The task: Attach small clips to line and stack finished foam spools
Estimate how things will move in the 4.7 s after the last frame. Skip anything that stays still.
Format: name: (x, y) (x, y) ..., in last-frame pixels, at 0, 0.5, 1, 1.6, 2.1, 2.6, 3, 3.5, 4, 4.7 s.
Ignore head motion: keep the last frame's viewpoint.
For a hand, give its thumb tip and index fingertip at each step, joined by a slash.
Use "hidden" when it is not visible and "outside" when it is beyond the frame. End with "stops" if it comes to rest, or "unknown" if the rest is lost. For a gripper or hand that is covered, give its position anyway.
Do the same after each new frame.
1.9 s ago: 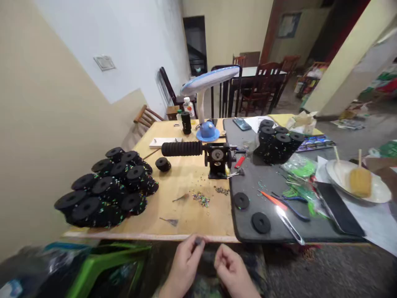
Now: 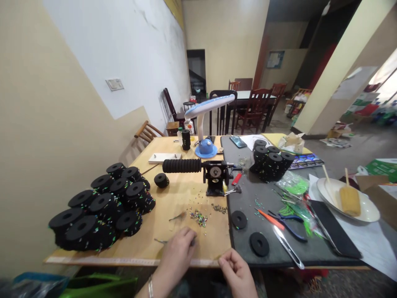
left hand: (194, 243)/(199, 244) (216, 211)/(220, 212) (218, 212)/(222, 214) (209, 252)/(207, 253) (204, 254)/(205, 257) (204, 254)/(205, 256) (204, 255)/(206, 256) (205, 254)/(206, 256) (205, 253)/(206, 256) (208, 257)/(208, 259)

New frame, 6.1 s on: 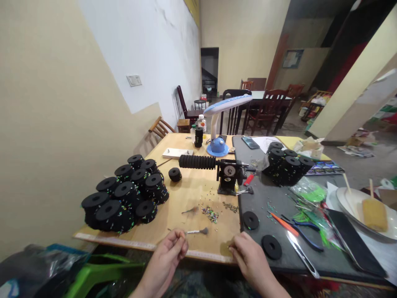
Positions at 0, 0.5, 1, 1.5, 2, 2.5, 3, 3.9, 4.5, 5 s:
gray wire bundle with white stem: (199, 232) (199, 232) (199, 232) (199, 232) (206, 232) (212, 278) (211, 280) (213, 270) (208, 266) (206, 268)
left hand: (187, 235)/(184, 241) (201, 241)/(199, 249) (212, 267)/(212, 276) (206, 258)/(204, 267) (201, 232)/(210, 231) (218, 270)/(215, 274) (219, 272)/(214, 277) (217, 272)/(210, 277) (217, 270)/(213, 275) (217, 270)/(212, 274)
right hand: (233, 246)/(232, 254) (234, 246)/(228, 246) (230, 271)/(225, 255) (203, 270)/(212, 283) (231, 258)/(230, 269) (223, 264)/(223, 276) (222, 265)/(222, 277) (218, 265)/(218, 275) (221, 268)/(220, 277) (217, 275)/(219, 288)

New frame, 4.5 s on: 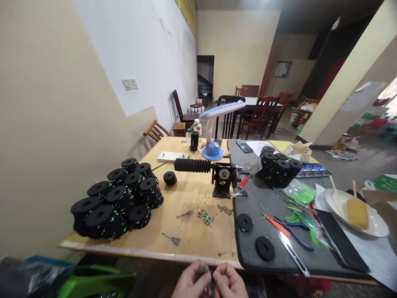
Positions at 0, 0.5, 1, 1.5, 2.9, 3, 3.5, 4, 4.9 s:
gray wire bundle with white stem: (203, 271) (200, 272) (202, 274) (204, 276) (205, 276) (206, 278) (210, 282) (208, 280) (204, 276)
left hand: (211, 274)/(207, 280) (211, 274)/(207, 280) (208, 274)/(207, 282) (207, 278)/(208, 288) (216, 279)/(211, 286) (216, 282)/(211, 287) (215, 286)/(213, 293) (218, 286)/(212, 287) (218, 280)/(213, 285)
right hand: (215, 272)/(214, 282) (211, 279)/(213, 294) (210, 279)/(211, 294) (213, 275)/(213, 289) (216, 270)/(214, 283) (216, 270)/(215, 283) (220, 266)/(220, 281) (222, 266)/(220, 278) (218, 270)/(217, 281)

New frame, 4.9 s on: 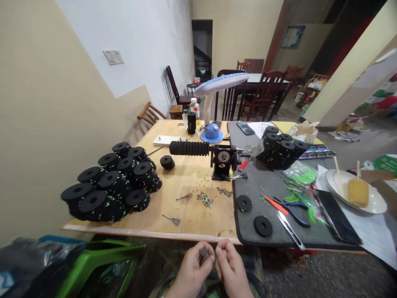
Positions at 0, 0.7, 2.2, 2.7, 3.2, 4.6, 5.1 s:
gray wire bundle with white stem: (204, 253) (199, 243) (196, 245) (202, 254) (205, 260) (200, 248) (204, 253)
left hand: (218, 255)/(214, 259) (212, 242)/(211, 248) (210, 254)/(208, 247) (210, 250)/(206, 250) (216, 255)/(207, 260) (211, 250)/(207, 255) (209, 253)/(209, 261)
right hand: (218, 246)/(217, 255) (215, 262)/(219, 267) (207, 251)/(213, 260) (218, 242)/(218, 251) (211, 247)/(213, 256) (213, 253)/(214, 264) (213, 249)/(214, 260)

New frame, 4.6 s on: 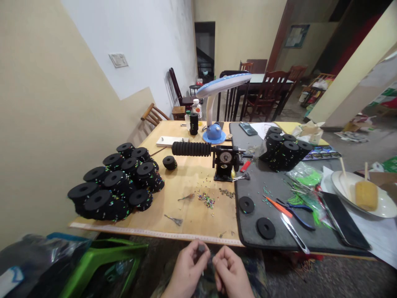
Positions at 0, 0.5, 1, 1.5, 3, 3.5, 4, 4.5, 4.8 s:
gray wire bundle with white stem: (202, 249) (205, 254) (209, 257) (204, 257) (194, 239) (195, 244) (189, 246) (184, 233) (183, 222)
left hand: (213, 252)/(209, 257) (211, 254)/(210, 262) (214, 258)/(214, 266) (215, 255)/(215, 261) (210, 239)/(206, 247) (211, 248)/(210, 251) (203, 244)/(202, 252) (194, 233)/(194, 236) unknown
right hand: (215, 254)/(215, 266) (215, 250)/(215, 261) (218, 244)/(217, 254) (217, 246)/(216, 254) (214, 255)/(217, 266) (211, 255)/(216, 265) (210, 246)/(212, 221) (194, 239)/(203, 246) (208, 233)/(211, 240)

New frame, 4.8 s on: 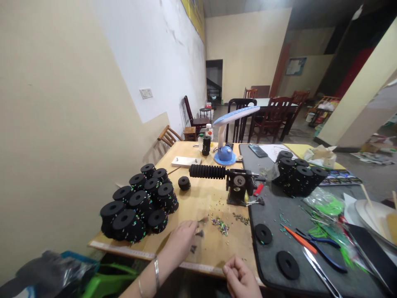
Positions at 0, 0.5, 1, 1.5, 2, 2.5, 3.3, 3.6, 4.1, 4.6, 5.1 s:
gray wire bundle with white stem: (200, 250) (197, 233) stops
gray wire bundle with dark stem: (193, 248) (191, 251) (213, 271) (219, 275) (220, 274) (214, 275) (214, 277) (214, 277) (214, 278) (214, 278) (217, 285)
right hand: (225, 265)/(228, 275) (226, 264)/(228, 275) (227, 267)/(226, 277) (225, 270)/(225, 281) (225, 269)/(226, 281) (229, 281)/(229, 295) (225, 287)/outside (225, 285)/outside (225, 287)/outside (225, 286)/outside (229, 279)/(229, 294)

